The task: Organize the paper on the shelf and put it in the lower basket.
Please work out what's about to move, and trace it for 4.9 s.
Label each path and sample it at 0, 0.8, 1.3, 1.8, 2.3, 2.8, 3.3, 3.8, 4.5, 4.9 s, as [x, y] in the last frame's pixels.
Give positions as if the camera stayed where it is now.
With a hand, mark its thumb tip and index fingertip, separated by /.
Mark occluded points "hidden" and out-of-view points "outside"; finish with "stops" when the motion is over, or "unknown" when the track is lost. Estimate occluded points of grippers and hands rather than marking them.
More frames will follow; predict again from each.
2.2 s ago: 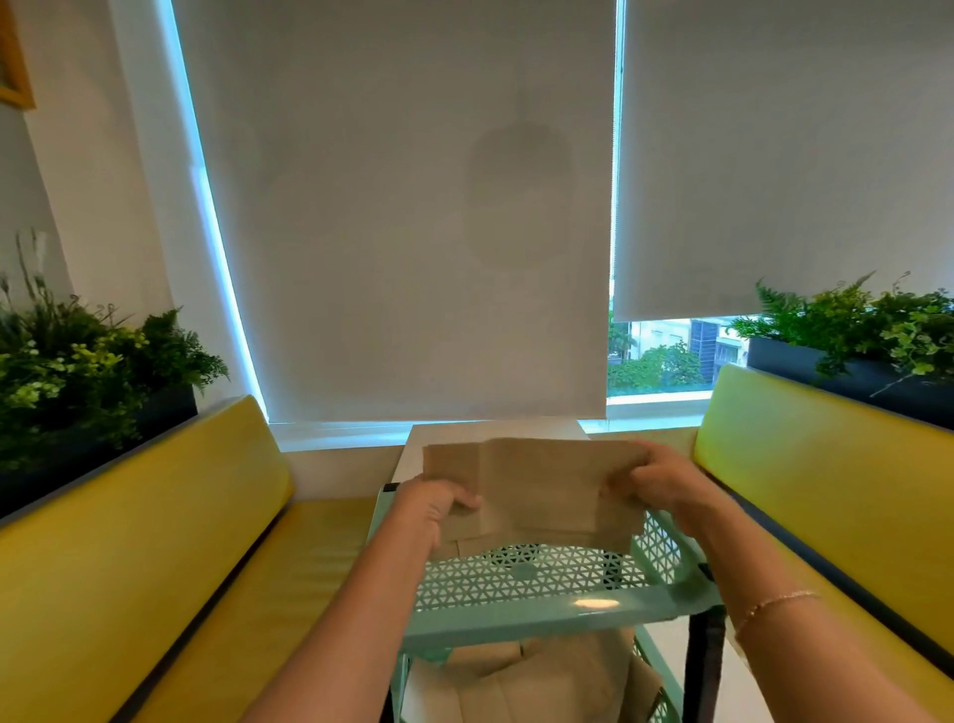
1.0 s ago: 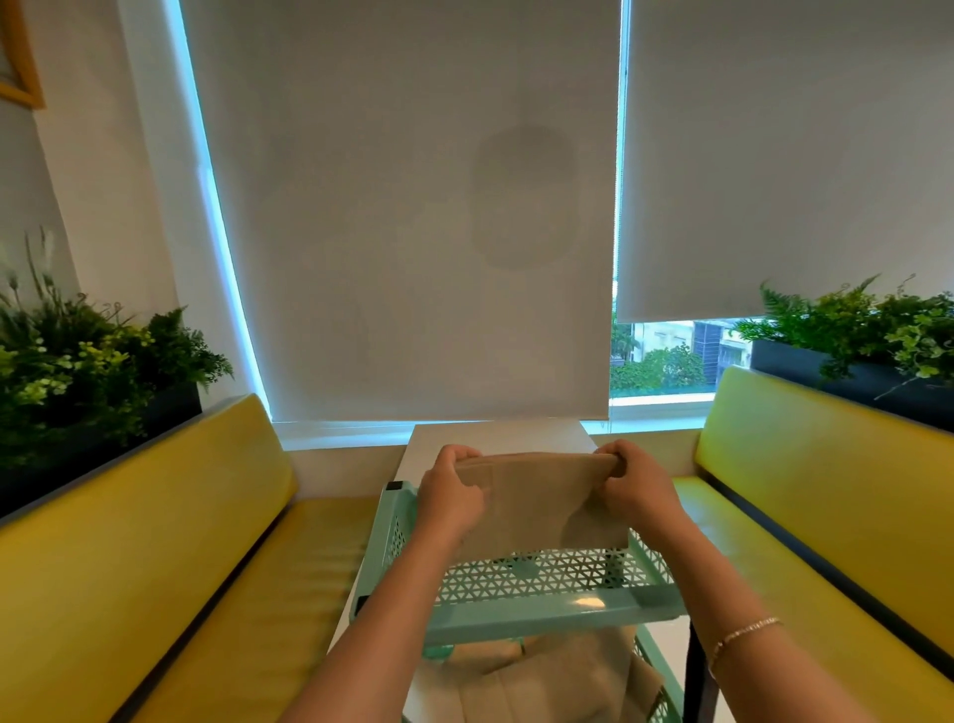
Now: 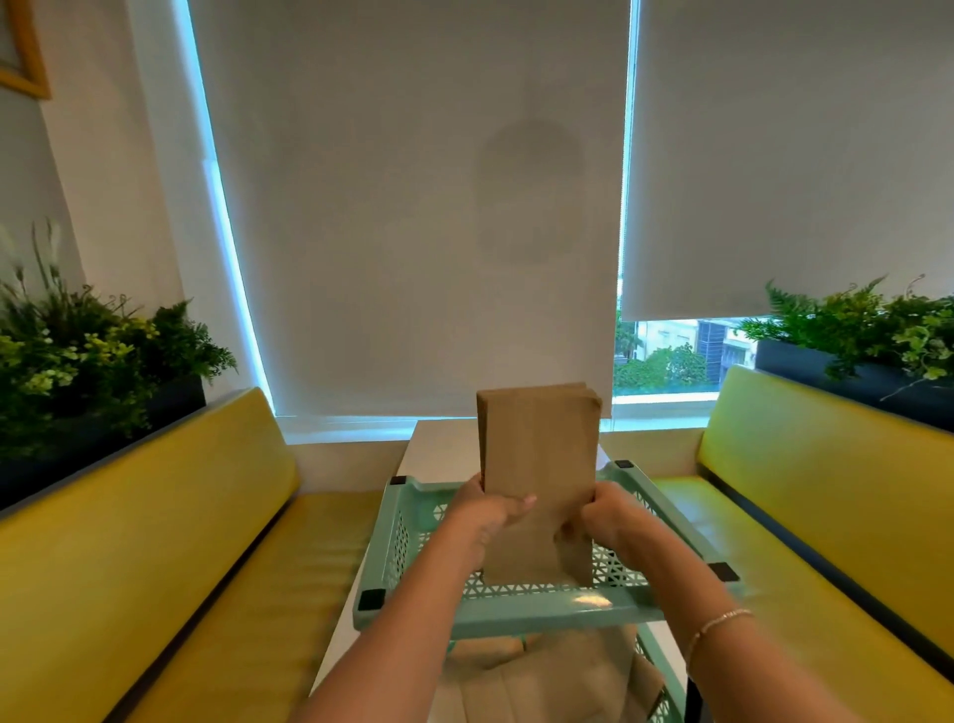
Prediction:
stack of large brown paper bags: [538, 480] [532, 473] [534, 495] [520, 540] [519, 551] stops
stack of small brown paper bags: [546, 680] [546, 680] [546, 680] [546, 680] [546, 680] [546, 680] [546, 680] [546, 680] [540, 663] [576, 686]
left hand: [538, 502]/[514, 483] [469, 462]/[455, 437] [468, 485]/[445, 474] unknown
right hand: [569, 540]/[558, 515] [600, 474]/[601, 455] [599, 502]/[592, 475] [597, 534]/[602, 532] [597, 556]/[607, 568] [586, 549]/[606, 562] [618, 541]/[614, 524] outside/[585, 709] [611, 677]/[606, 643] [616, 704]/[603, 689]

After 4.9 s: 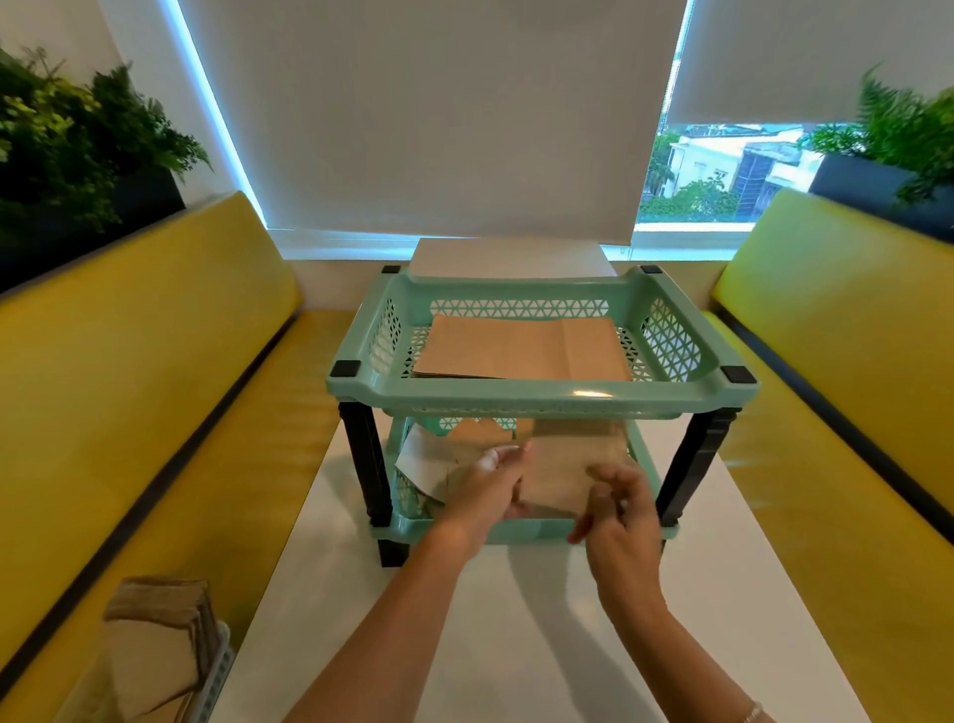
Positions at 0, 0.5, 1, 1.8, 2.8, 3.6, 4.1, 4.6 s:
stack of small brown paper bags: [566, 468] [473, 475] [474, 478] [494, 589] [482, 596] [465, 651] [480, 627] [476, 610]
small brown paper bag: hidden hidden hidden [540, 448] [537, 461] [486, 609] hidden hidden
left hand: [534, 443]/[533, 453] [461, 458]/[446, 448] [464, 457]/[446, 446] [490, 572]/[483, 546] [472, 584]/[459, 555] [438, 596]/[447, 586] [470, 602]/[463, 582] [462, 589]/[455, 571]
right hand: [603, 483]/[593, 471] [528, 480]/[571, 453] [565, 432]/[561, 431] [505, 485]/[514, 478] [597, 436]/[579, 426] [545, 538]/[535, 544] [531, 505]/[541, 491] [537, 498]/[584, 459]

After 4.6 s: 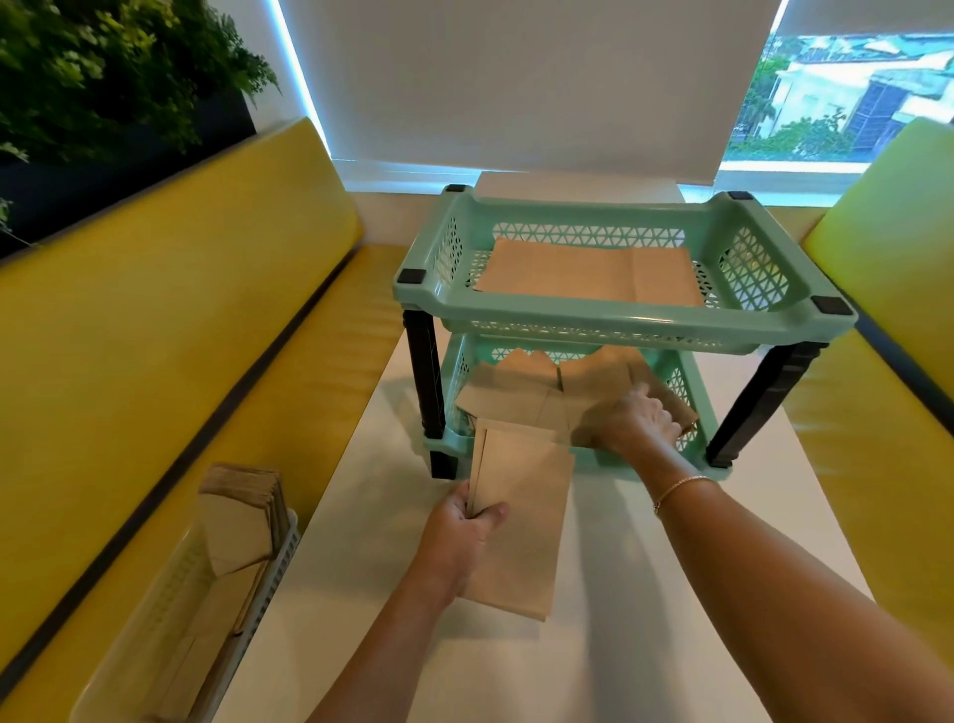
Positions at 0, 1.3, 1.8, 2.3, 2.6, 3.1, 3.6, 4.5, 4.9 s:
stack of small brown paper bags: [517, 517] [533, 502] [542, 495] [543, 473] [553, 475] [545, 481] [541, 475] [537, 477] [523, 480]
small brown paper bag: [596, 391] [547, 493] [537, 458] hidden hidden hidden hidden hidden hidden
small brown paper bag: [663, 395] [663, 395] [663, 395] [620, 391] [628, 391] [631, 398] [621, 395] [621, 391] [598, 403]
left hand: [505, 500]/[499, 484] [513, 465]/[517, 462] [549, 520]/[529, 479] [522, 498]/[504, 428] [532, 501]/[510, 430] [525, 507]/[496, 436] [522, 501]/[495, 435] [518, 502]/[489, 437] [507, 494]/[484, 441]
right hand: [584, 430]/[636, 397] [585, 493]/[579, 489] [575, 488]/[594, 441] [658, 416]/[671, 398] [662, 408]/[669, 397] [597, 428]/[651, 424] [626, 422]/[655, 413] [646, 400]/[636, 403] [624, 404]/[624, 395]

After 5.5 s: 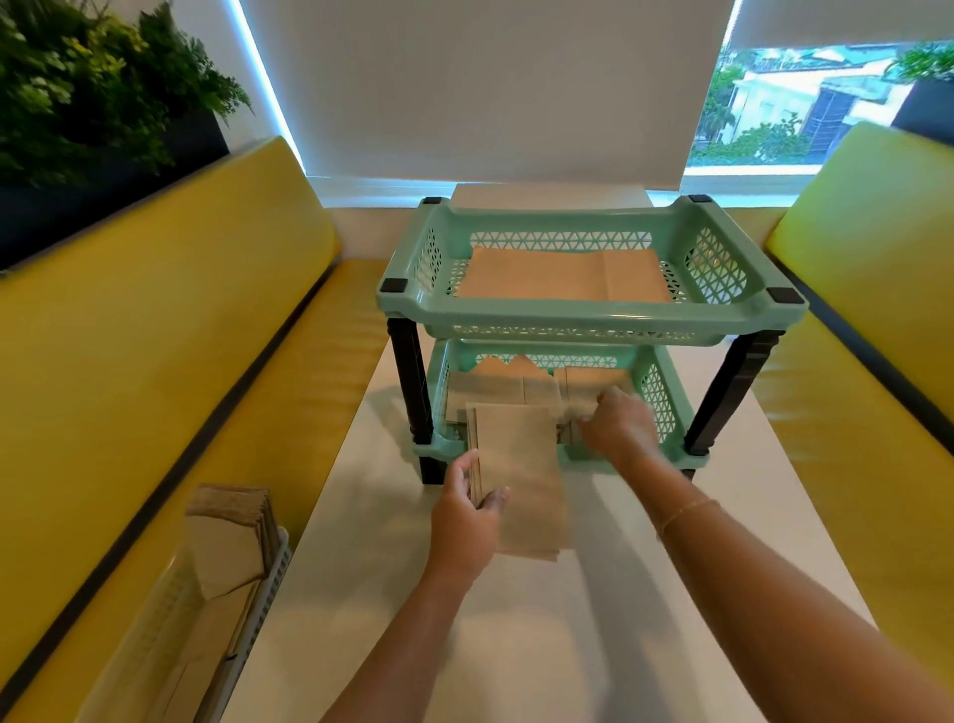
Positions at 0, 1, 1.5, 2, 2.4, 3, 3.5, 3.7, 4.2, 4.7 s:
stack of small brown paper bags: [520, 480] [518, 450] [519, 465] [519, 465] [517, 463] [520, 460] [516, 463] [513, 462] [514, 455] [500, 458]
small brown paper bag: hidden [592, 397] [592, 397] [591, 390] [617, 376] [522, 449] hidden hidden hidden hidden
small brown paper bag: hidden hidden hidden hidden hidden [602, 400] [602, 400] [597, 394] [589, 390] [541, 454]
left hand: [505, 490]/[479, 450] [505, 458]/[497, 436] [507, 476]/[474, 438] [509, 475]/[475, 434] [506, 475]/[470, 431] [520, 472]/[460, 427] [501, 469]/[468, 420] [496, 469]/[462, 421] [499, 457]/[459, 420] [502, 457]/[469, 430]
right hand: [579, 415]/[593, 415] [520, 509]/[545, 480] [575, 418]/[597, 428] [560, 434]/[622, 423] [631, 373]/[632, 369] [527, 487]/[565, 456] [586, 443]/[609, 436] [583, 431]/[622, 425] [612, 384]/[610, 386] [554, 468]/[566, 453]

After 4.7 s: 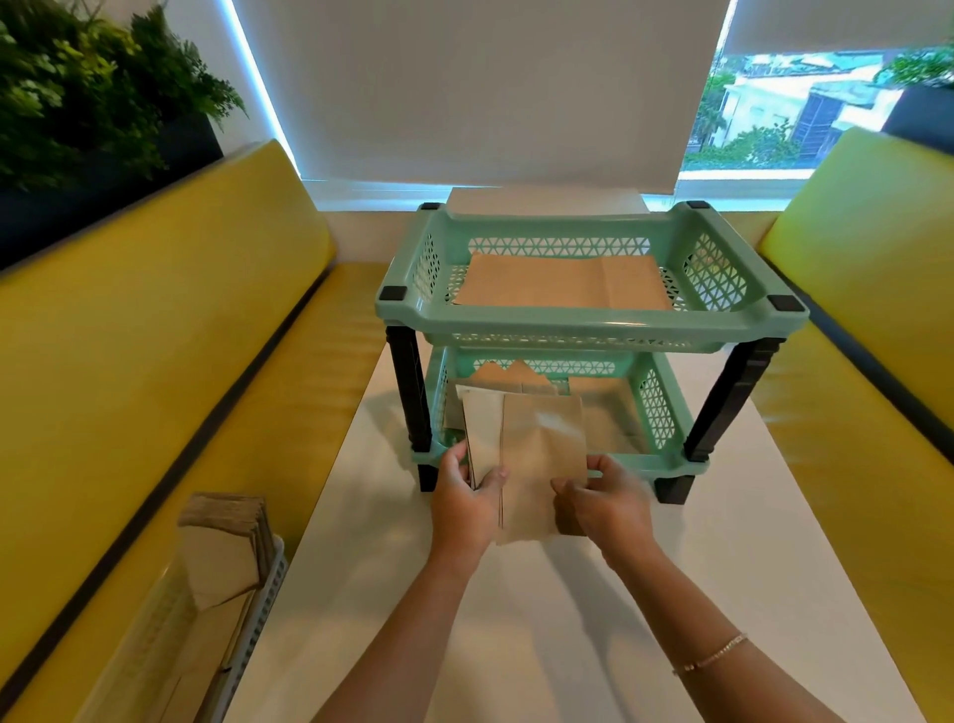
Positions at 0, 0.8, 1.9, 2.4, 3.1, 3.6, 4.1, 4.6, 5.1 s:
stack of small brown paper bags: [499, 465] [514, 464] [495, 464] [507, 467] [593, 535] [582, 561] [589, 595] [575, 583] [600, 416]
left hand: [502, 465]/[468, 437] [500, 463]/[471, 438] [491, 465]/[460, 444] [496, 465]/[469, 446] [562, 539]/[549, 511] [573, 570]/[541, 530] [521, 571]/[514, 546] [519, 562]/[498, 532] [520, 445]/[495, 407]
right hand: [554, 476]/[566, 460] [585, 477]/[582, 473] [569, 434]/[621, 428] [636, 372]/[633, 370] [584, 552]/[603, 508] [576, 581]/[584, 556] [639, 573]/[634, 529] [615, 571]/[621, 520] [648, 431]/[636, 404]

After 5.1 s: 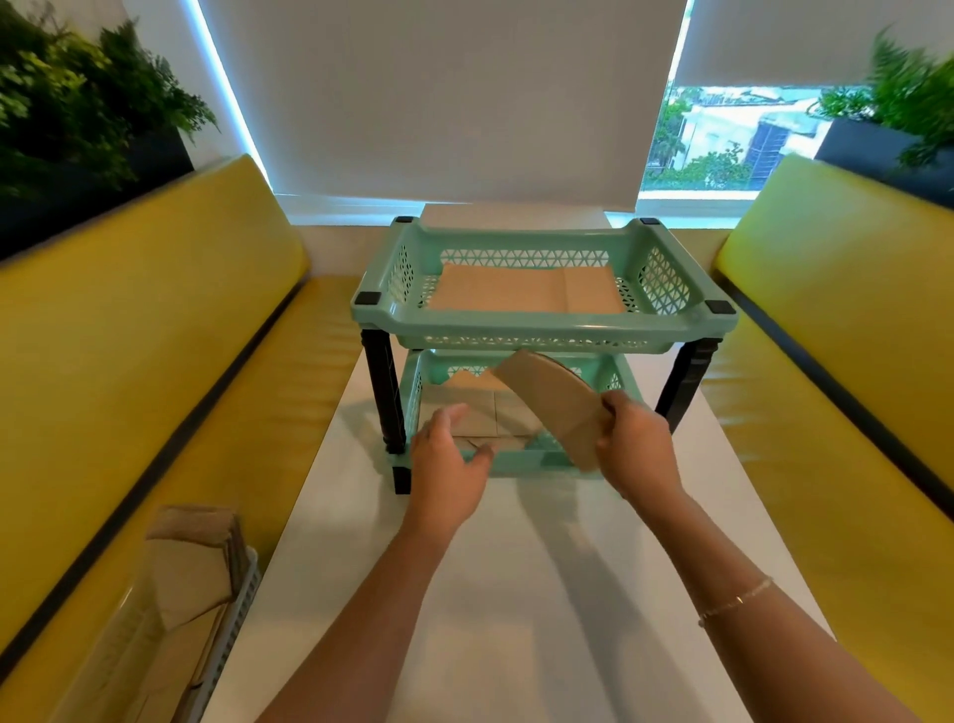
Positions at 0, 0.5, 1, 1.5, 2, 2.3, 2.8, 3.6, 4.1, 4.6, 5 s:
stack of small brown paper bags: [559, 402] [561, 392] [560, 394] [572, 380] stops
small brown paper bag: [477, 411] [477, 411] [477, 411] [477, 411] [477, 408] [477, 409] [499, 409] [571, 468] [577, 473] [578, 461] [563, 478]
small brown paper bag: hidden hidden hidden hidden hidden hidden hidden [478, 409] [492, 413] [501, 392] [569, 471]
left hand: [492, 441]/[467, 406] [483, 434]/[479, 421] [487, 435]/[485, 421] [509, 426]/[500, 391] [511, 425]/[511, 390] [506, 432]/[490, 385] [506, 391]/[517, 385] [564, 491]/[554, 454] [496, 438]/[488, 414] [507, 374]/[514, 370] [522, 457]/[548, 469]
right hand: [608, 424]/[597, 400] [593, 414]/[597, 416] [593, 415]/[613, 395] [569, 398]/[565, 376] [560, 404]/[557, 393] [557, 402]/[558, 388] [538, 393]/[541, 360] [573, 488]/[572, 483] [579, 482]/[579, 473] [593, 466]/[582, 461] [573, 458]/[569, 459]

